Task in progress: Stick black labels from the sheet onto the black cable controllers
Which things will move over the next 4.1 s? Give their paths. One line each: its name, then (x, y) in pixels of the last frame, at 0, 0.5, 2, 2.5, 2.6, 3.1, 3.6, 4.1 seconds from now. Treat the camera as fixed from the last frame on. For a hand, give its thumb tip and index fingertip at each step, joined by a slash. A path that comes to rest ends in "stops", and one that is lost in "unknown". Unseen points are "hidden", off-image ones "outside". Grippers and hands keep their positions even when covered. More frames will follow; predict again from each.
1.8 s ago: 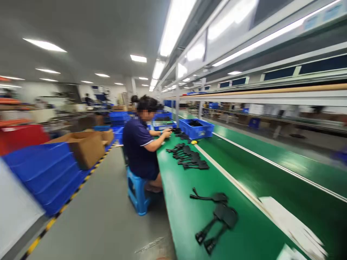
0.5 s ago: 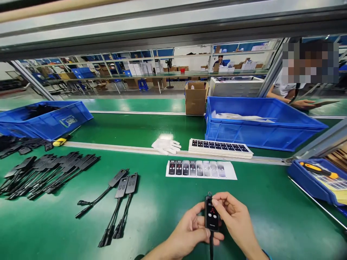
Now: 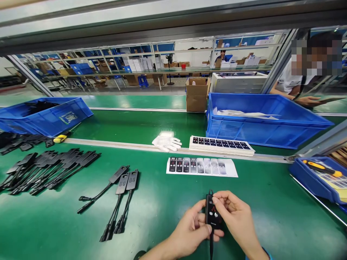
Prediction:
black cable controller: (211, 212) (211, 213) (260, 181) (276, 187) stops
black cable controller: (132, 180) (132, 180) (132, 180) (132, 180) (132, 180) (143, 177) (182, 190) (201, 205)
black button label: (215, 212) (212, 212) hidden (277, 186) stops
black button label: (222, 168) (222, 168) (222, 168) (225, 166) (234, 159) (217, 176) (208, 191) (203, 204)
left hand: (219, 227)/(217, 203) (219, 228)/(215, 208) (191, 186)/(190, 171) (193, 191)/(191, 173) (188, 188)/(186, 170) (144, 181)/(149, 166) (192, 193)/(189, 187) (208, 229)/(209, 199)
right hand: (213, 198)/(213, 200) (214, 197)/(214, 189) (255, 181)/(249, 167) (233, 160)/(232, 162) (239, 160)/(239, 161) (227, 177)/(226, 174) (219, 188)/(217, 188) (206, 194)/(208, 196)

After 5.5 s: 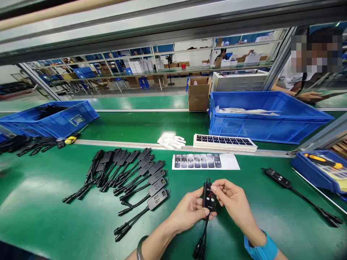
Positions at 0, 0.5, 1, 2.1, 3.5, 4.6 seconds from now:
black cable controller: (209, 197) (209, 197) (205, 192) (274, 182) stops
black cable controller: (157, 199) (157, 199) (157, 199) (157, 199) (205, 194) (215, 200)
black button label: (210, 196) (211, 197) (205, 192) (274, 181) stops
black button label: (217, 161) (217, 161) (217, 161) (217, 161) (221, 191) (217, 200)
left hand: (216, 212)/(215, 189) (217, 213)/(216, 189) (203, 187)/(210, 185) (195, 183)/(194, 170) (216, 204)/(208, 184) (222, 216)/(216, 195)
right hand: (211, 186)/(212, 188) (211, 186)/(214, 183) (202, 202)/(203, 176) (235, 163)/(229, 157) (227, 182)/(226, 184) (218, 186)/(219, 192)

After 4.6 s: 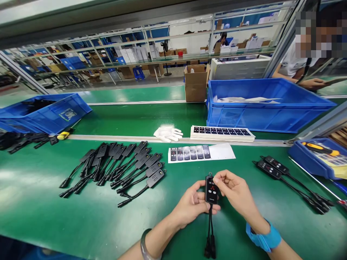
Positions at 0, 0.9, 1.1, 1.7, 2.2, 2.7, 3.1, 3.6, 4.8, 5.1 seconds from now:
black cable controller: (211, 191) (212, 191) (212, 191) (205, 186) (203, 182) (265, 175) stops
black cable controller: (155, 178) (155, 178) (155, 178) (155, 178) (155, 178) (155, 178) (155, 178) (165, 178) (206, 190) (207, 190)
black button label: (213, 190) (215, 191) (213, 191) (205, 186) (203, 181) (265, 174) stops
black button label: (207, 152) (207, 152) (207, 152) (207, 152) (207, 152) (207, 152) (208, 153) (217, 168) (208, 189) (208, 189)
left hand: (217, 205)/(212, 186) (217, 202)/(212, 189) (217, 203)/(212, 189) (202, 183)/(206, 184) (203, 182)/(203, 179) (189, 176)/(188, 163) (191, 177)/(188, 164) (162, 183)/(160, 173) (213, 205)/(211, 184) (213, 207)/(212, 186)
right hand: (214, 177)/(215, 183) (213, 180)/(216, 184) (213, 180)/(215, 175) (200, 199)/(201, 171) (204, 186)/(203, 167) (234, 162)/(228, 153) (215, 144)/(213, 147) (228, 166)/(226, 167) (209, 180)/(210, 183) (211, 179)/(212, 182)

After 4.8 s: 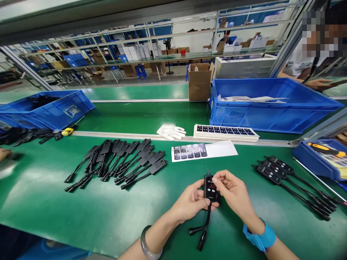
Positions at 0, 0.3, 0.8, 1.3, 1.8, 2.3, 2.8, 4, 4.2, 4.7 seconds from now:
black cable controller: (210, 188) (211, 187) (211, 187) (211, 188) (212, 188) (212, 189) (212, 189) (245, 176) (250, 177) (265, 181)
black button label: (212, 187) (212, 187) (213, 187) (214, 187) (214, 188) (214, 188) (212, 188) hidden hidden (265, 181)
left hand: (218, 203)/(215, 183) (217, 204)/(215, 184) (217, 203)/(214, 183) (218, 200)/(215, 185) (218, 202)/(216, 185) (218, 202)/(216, 185) (210, 187)/(215, 188) (197, 179)/(198, 169) (192, 176)/(191, 162) (191, 177)/(189, 161)
right hand: (213, 178)/(214, 181) (215, 177)/(216, 180) (216, 177)/(217, 179) (215, 178)/(216, 180) (214, 178)/(216, 180) (213, 179)/(216, 180) (212, 177)/(208, 173) (248, 180)/(237, 166) (242, 166)/(233, 155) (209, 144)/(207, 147)

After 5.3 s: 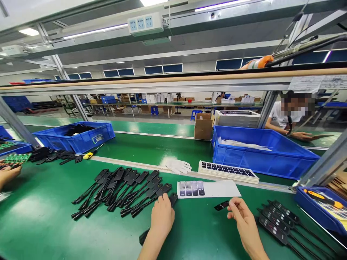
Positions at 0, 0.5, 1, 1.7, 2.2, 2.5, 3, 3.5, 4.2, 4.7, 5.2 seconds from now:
black cable controller: (171, 200) (189, 204) (208, 225) (214, 230) (215, 229) (215, 229) (215, 229) (216, 230) (209, 223) (222, 219) (248, 226)
white label backing sheet: (208, 189) (218, 195) (220, 194) (220, 194) (220, 194) (220, 194) (220, 194) (220, 194) (220, 194) (220, 194) (215, 194)
black button label: (222, 206) (219, 216) (218, 214) (219, 225) (217, 228) (217, 229) (217, 229) (216, 229) (209, 220) (222, 218) (248, 225)
left hand: (166, 208)/(167, 199) (197, 206)/(193, 200) (218, 231)/(213, 219) (224, 250)/(219, 224) (225, 249)/(222, 226) (224, 244)/(223, 226) (224, 247)/(223, 227) (224, 247)/(223, 230) (212, 220)/(212, 215) (213, 227)/(218, 221) (203, 226)/(202, 205)
right hand: (231, 202)/(229, 204) (226, 207)/(225, 212) (225, 208)/(225, 213) (221, 211)/(223, 218) (217, 216)/(218, 222) (217, 217)/(218, 222) (216, 219)/(218, 223) (217, 218)/(221, 211) (212, 223)/(205, 209) (229, 230)/(219, 205) (247, 212)/(236, 202)

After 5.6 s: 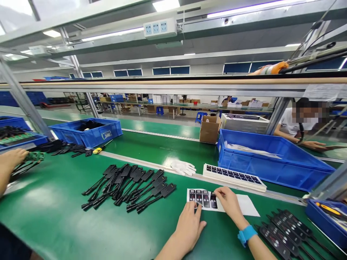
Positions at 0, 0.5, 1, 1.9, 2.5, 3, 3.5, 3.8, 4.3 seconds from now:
black cable controller: (168, 190) (173, 190) (194, 203) (220, 232) (221, 232) (220, 232) (220, 234) (214, 228) (212, 220)
black button label: (214, 200) (223, 210) (222, 218) (223, 224) (223, 225) (223, 226) (222, 228) (216, 223) (215, 219)
left hand: (204, 222)/(202, 204) (166, 196)/(171, 187) (199, 209)/(194, 202) (226, 244)/(220, 228) (227, 239)/(221, 229) (227, 239)/(220, 230) (222, 235)/(217, 232) (211, 218)/(212, 226) (209, 216)/(212, 223)
right hand: (218, 190)/(217, 193) (233, 207)/(231, 207) (230, 213)/(228, 216) (223, 217)/(222, 220) (223, 218)/(222, 220) (222, 218)/(223, 220) (220, 221)/(218, 210) (210, 241)/(211, 207) (214, 227)/(211, 205)

